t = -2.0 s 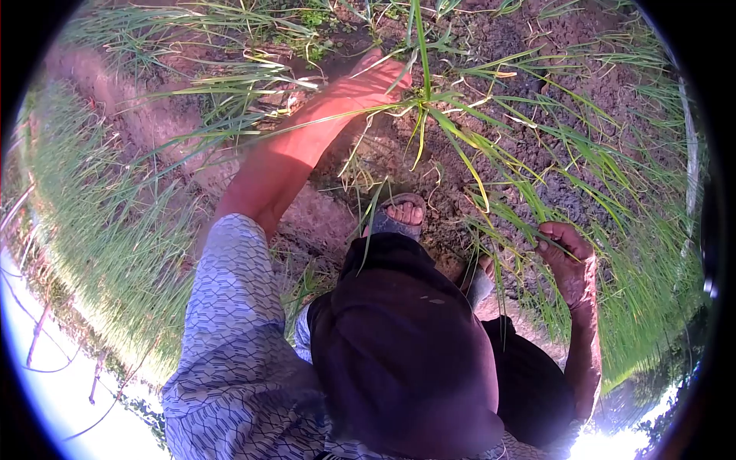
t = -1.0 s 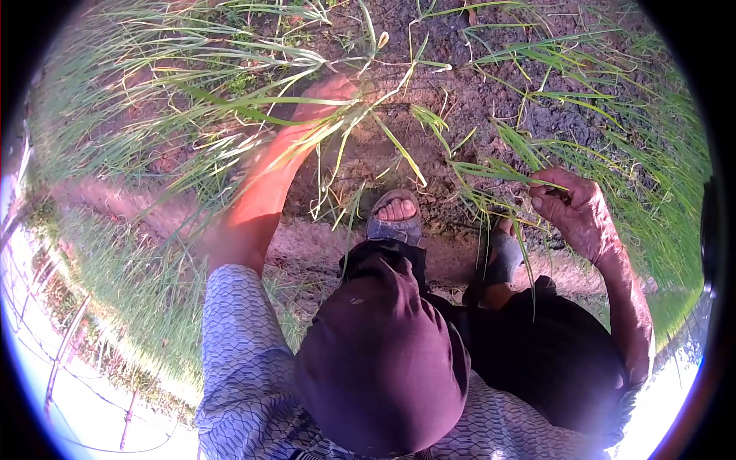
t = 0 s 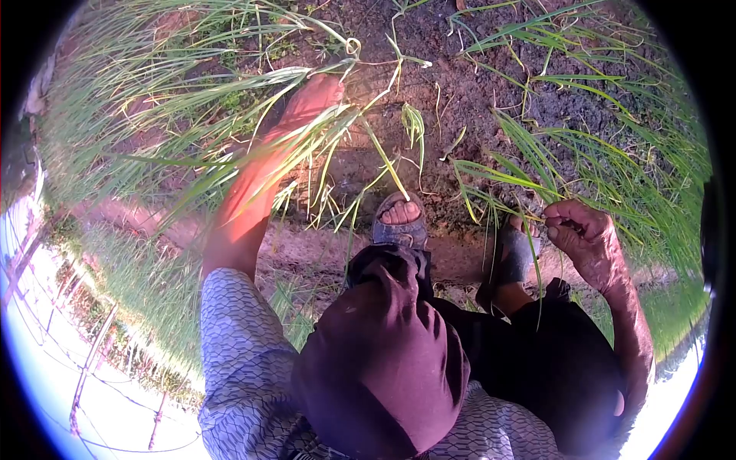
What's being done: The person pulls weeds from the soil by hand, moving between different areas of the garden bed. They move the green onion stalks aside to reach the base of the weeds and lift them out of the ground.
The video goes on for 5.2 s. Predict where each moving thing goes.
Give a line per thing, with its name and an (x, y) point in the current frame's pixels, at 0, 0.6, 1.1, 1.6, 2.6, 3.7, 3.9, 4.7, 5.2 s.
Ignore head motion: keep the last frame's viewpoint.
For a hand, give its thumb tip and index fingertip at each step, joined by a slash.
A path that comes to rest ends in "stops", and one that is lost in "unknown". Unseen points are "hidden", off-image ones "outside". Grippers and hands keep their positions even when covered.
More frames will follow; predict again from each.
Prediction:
small muddy weed bunch: (566, 225) (564, 228) (562, 227) (561, 227) (557, 228) (552, 225) stops
left hand: (340, 83)/(343, 75) (343, 76)/(343, 73) (347, 74)/(344, 66) (344, 59)/(331, 52) (350, 52)/(340, 37) (321, 84)/(327, 84) (300, 101)/(294, 94) (305, 90)/(304, 89) (331, 108)/(324, 101)
right hand: (551, 230)/(551, 215) (551, 233)/(549, 220) (550, 232)/(549, 219) (549, 234)/(549, 219) (546, 232)/(548, 217) (545, 232)/(545, 217) (540, 232)/(539, 217) stops

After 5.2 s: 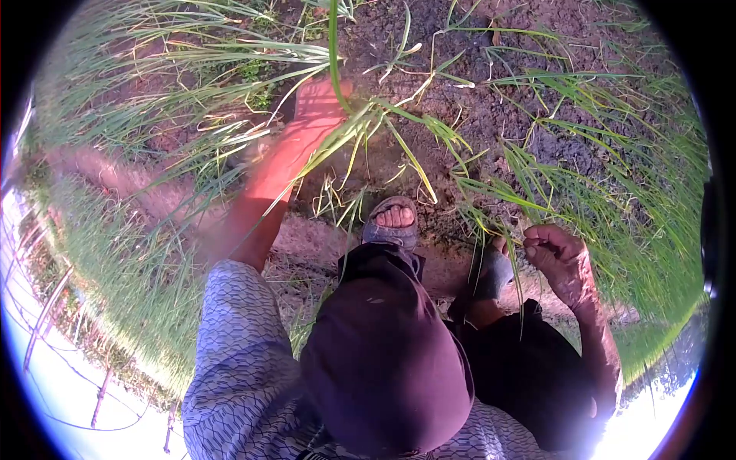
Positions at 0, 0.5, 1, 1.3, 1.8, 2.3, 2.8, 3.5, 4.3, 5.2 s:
small muddy weed bunch: (543, 245) (545, 250) (541, 250) (545, 248) (542, 245) (542, 245) (543, 247) (547, 248) (551, 261) (485, 277)
left hand: (352, 102)/(345, 93) (369, 104)/(371, 90) (341, 95)/(350, 83) (338, 103)/(348, 86) (314, 102)/(319, 92) (347, 134)/(347, 121) (347, 84)/(352, 80) (323, 125)/(325, 113) unknown
right hand: (531, 252)/(529, 239) (533, 257)/(533, 244) (530, 256)/(530, 242) (533, 253)/(533, 240) (532, 251)/(533, 236) (530, 251)/(529, 237) (529, 252)/(528, 238) (534, 255)/(533, 239) (544, 276)/(543, 256) (482, 293)/(475, 274)

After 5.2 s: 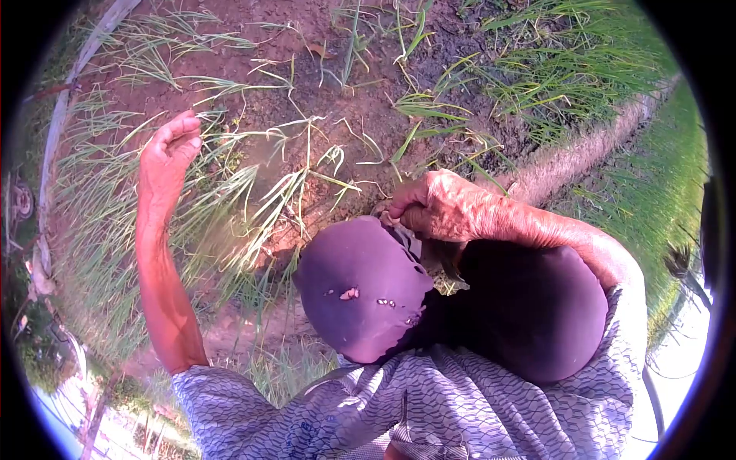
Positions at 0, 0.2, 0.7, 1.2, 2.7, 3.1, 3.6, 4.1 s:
small muddy weed bunch: (403, 212) (363, 184) hidden hidden hidden hidden hidden hidden
thin weed sprig: hidden hidden hidden (243, 313) (270, 346) (269, 340) stops
left hand: (194, 139)/(194, 122) (177, 165)/(176, 146) (206, 232)/(192, 216) (250, 299)/(230, 291) (276, 342)/(262, 335) (275, 335)/(263, 329) stops
right hand: (407, 222)/(398, 215) (362, 193)/(353, 183) (346, 98)/(344, 102) (343, 124)/(343, 120) (375, 123)/(375, 121) (373, 133)/(367, 129) (355, 148)/(341, 137) (333, 164)/(321, 158)

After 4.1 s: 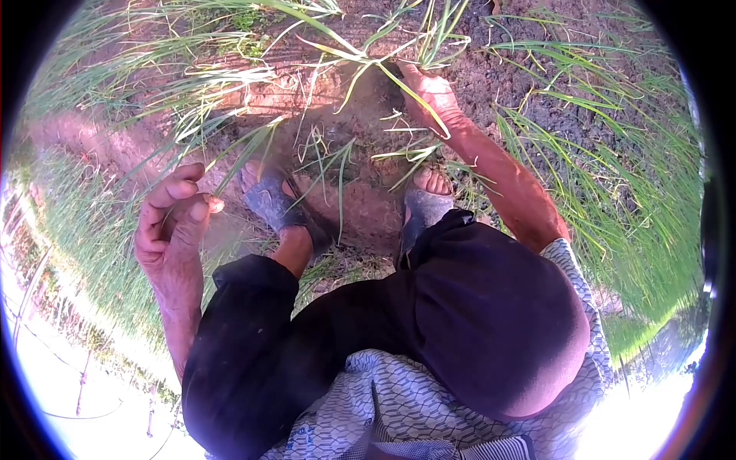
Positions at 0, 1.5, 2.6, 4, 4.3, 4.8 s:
thin weed sprig: (184, 207) (179, 213) (170, 208) (165, 208) (168, 204) (170, 201)
left hand: (200, 209)/(189, 186) (196, 211)/(187, 195) (181, 205)/(172, 192) (175, 208)/(167, 196) stops
right hand: (405, 83)/(401, 68) (466, 55)/(465, 50) outside outside outside outside

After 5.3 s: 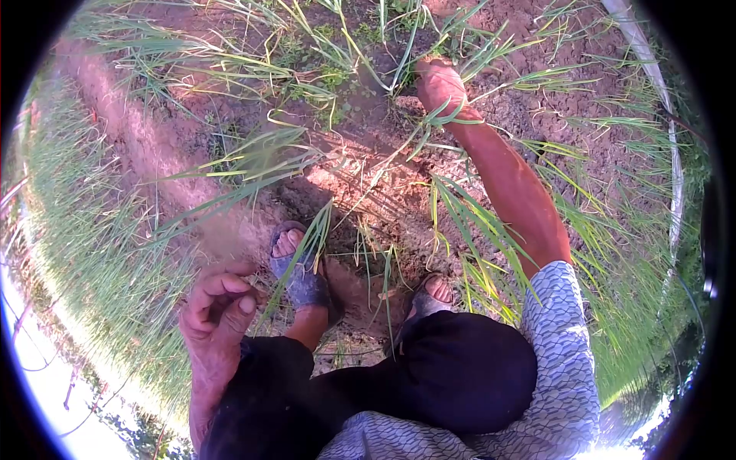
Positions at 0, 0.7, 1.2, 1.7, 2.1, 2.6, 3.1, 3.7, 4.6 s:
right hand: (422, 85)/(421, 74) (423, 97)/(423, 92) (413, 71)/(416, 67) (400, 113)/(401, 94) (391, 100)/(398, 95) (435, 51)/(427, 47) (401, 123)/(410, 115) (444, 74)/(442, 72) (470, 52)/(471, 50)

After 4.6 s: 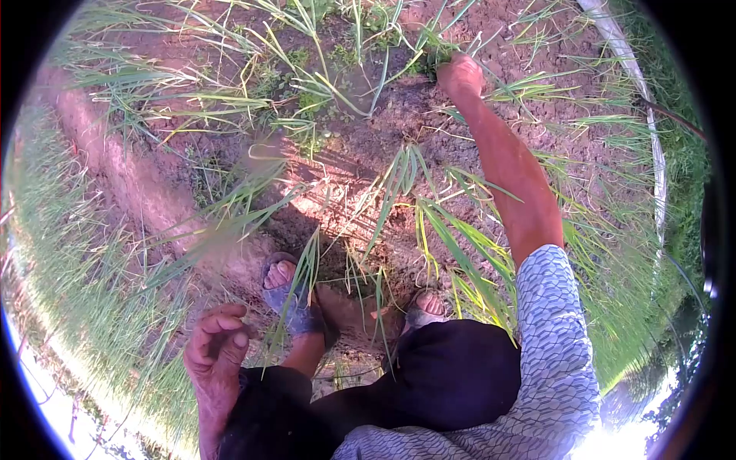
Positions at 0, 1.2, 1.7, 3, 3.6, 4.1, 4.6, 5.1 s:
leafy green weed clump: (435, 60) (419, 59) (432, 67) (496, 10) hidden hidden hidden hidden
small green weed tuft: hidden hidden hidden hidden (443, 45) (443, 43) (444, 44) (433, 31)
right hand: (446, 67)/(446, 64) (426, 62)/(421, 48) (425, 72)/(430, 60) outside (455, 54)/(452, 45) (453, 50)/(452, 44) (440, 52)/(443, 51) (434, 43)/(434, 29)

